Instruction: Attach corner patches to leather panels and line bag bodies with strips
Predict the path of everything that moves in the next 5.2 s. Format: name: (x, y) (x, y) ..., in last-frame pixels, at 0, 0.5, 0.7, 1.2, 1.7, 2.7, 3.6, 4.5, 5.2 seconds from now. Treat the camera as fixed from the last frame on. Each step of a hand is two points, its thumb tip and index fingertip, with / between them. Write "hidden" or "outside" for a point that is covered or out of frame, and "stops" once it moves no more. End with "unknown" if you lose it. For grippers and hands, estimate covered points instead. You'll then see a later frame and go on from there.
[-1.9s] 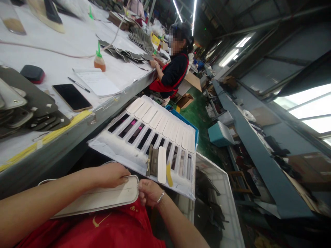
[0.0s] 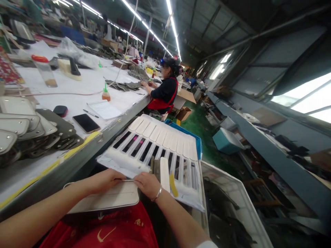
olive leather bag body with white base: (102, 196) (103, 197) (102, 197) (103, 195) (98, 195) (94, 195) (101, 195) (96, 195) (94, 193)
left hand: (125, 182)/(130, 185) (120, 184)/(126, 187) (119, 186)/(127, 186) (117, 189)/(129, 183) (94, 185)/(111, 180) unknown
right hand: (135, 181)/(134, 182) (135, 182)/(136, 185) (135, 186)/(136, 187) (130, 183)/(133, 184) (124, 181)/(121, 179) (89, 182)/(87, 182) (130, 191)/(129, 180) (134, 200)/(133, 202) (122, 195)/(117, 211)

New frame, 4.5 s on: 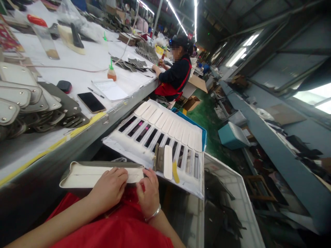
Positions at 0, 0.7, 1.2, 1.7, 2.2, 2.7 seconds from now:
olive leather bag body with white base: (102, 176) (100, 173) (99, 172) (99, 169) stops
left hand: (126, 180)/(126, 183) (123, 178)/(125, 178) (108, 177)/(109, 184) (95, 178)/(98, 176) (86, 172)/(88, 178) (73, 178)/(80, 176)
right hand: (140, 183)/(138, 185) (128, 177)/(123, 192) (123, 174)/(116, 187) (113, 171)/(104, 187) (104, 172)/(94, 188) (93, 171)/(82, 189)

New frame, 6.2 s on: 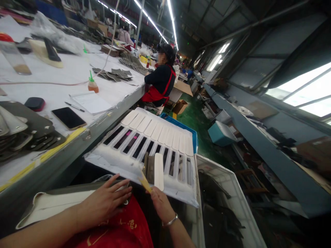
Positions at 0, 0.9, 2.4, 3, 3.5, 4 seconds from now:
olive leather bag body with white base: (70, 205) (74, 200) (83, 196) (82, 201) (79, 202) (84, 205)
yellow plastic scraper: (147, 185) (132, 183) (134, 179) (134, 184) (133, 192) (137, 194)
left hand: (123, 212)/(133, 197) (117, 179)/(113, 185) (125, 171)/(120, 187) (126, 175)/(122, 190) (126, 181)/(131, 183) (130, 183)/(132, 187)
right hand: (152, 191)/(146, 194) (133, 174)/(137, 181) (124, 172)/(131, 177) (125, 175)/(131, 181) (125, 179)/(131, 186) (129, 181)/(136, 192)

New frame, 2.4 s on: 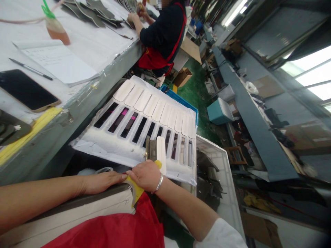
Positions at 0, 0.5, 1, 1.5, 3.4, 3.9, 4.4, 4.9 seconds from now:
olive leather bag body with white base: (75, 215) (75, 222) (70, 227) (79, 228) (84, 219) (66, 226) (64, 226) (57, 225)
yellow plastic scraper: (141, 183) (140, 188) (140, 196) (145, 199) hidden (162, 226) (148, 215) (144, 214)
left hand: (128, 174)/(123, 189) (129, 179)/(127, 191) (131, 187)/(136, 183) (137, 189)/(137, 187) (125, 192)/(127, 190) (127, 220)/(132, 180) (124, 214)/(134, 179) (121, 210)/(137, 182)
right hand: (127, 173)/(135, 175) (128, 176)/(136, 179) (129, 182)/(136, 185) (135, 184)/(142, 190) (134, 175)/(123, 193) (161, 219)/(155, 207) (142, 218)/(142, 209) (137, 213)/(135, 209)

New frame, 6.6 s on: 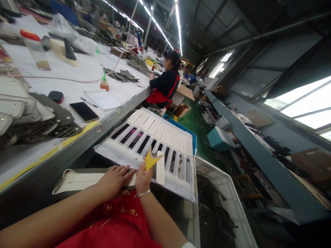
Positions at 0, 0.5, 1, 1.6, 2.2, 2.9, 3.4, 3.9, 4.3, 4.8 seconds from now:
olive leather bag body with white base: (94, 182) (99, 181) (100, 184) (94, 176) (100, 177) (102, 177) (103, 182) (102, 184) (100, 186) (103, 183)
yellow plastic scraper: (149, 163) (147, 158) (100, 169) (68, 161) (78, 161) (92, 167) (115, 168) (93, 218) (49, 234) (35, 227)
left hand: (126, 194)/(135, 172) (129, 198)/(135, 171) (41, 174)/(59, 168) (41, 167)/(65, 163) (62, 170)/(77, 171) (78, 170)/(87, 164) (72, 171)/(87, 170) unknown
right hand: (142, 162)/(140, 160) (141, 154)/(135, 159) (99, 170)/(104, 166) (50, 164)/(67, 160) (51, 170)/(68, 166) (71, 166)/(83, 167) (101, 159)/(113, 163) (83, 210)/(85, 206) (50, 214)/(54, 222) (43, 206)/(40, 216)

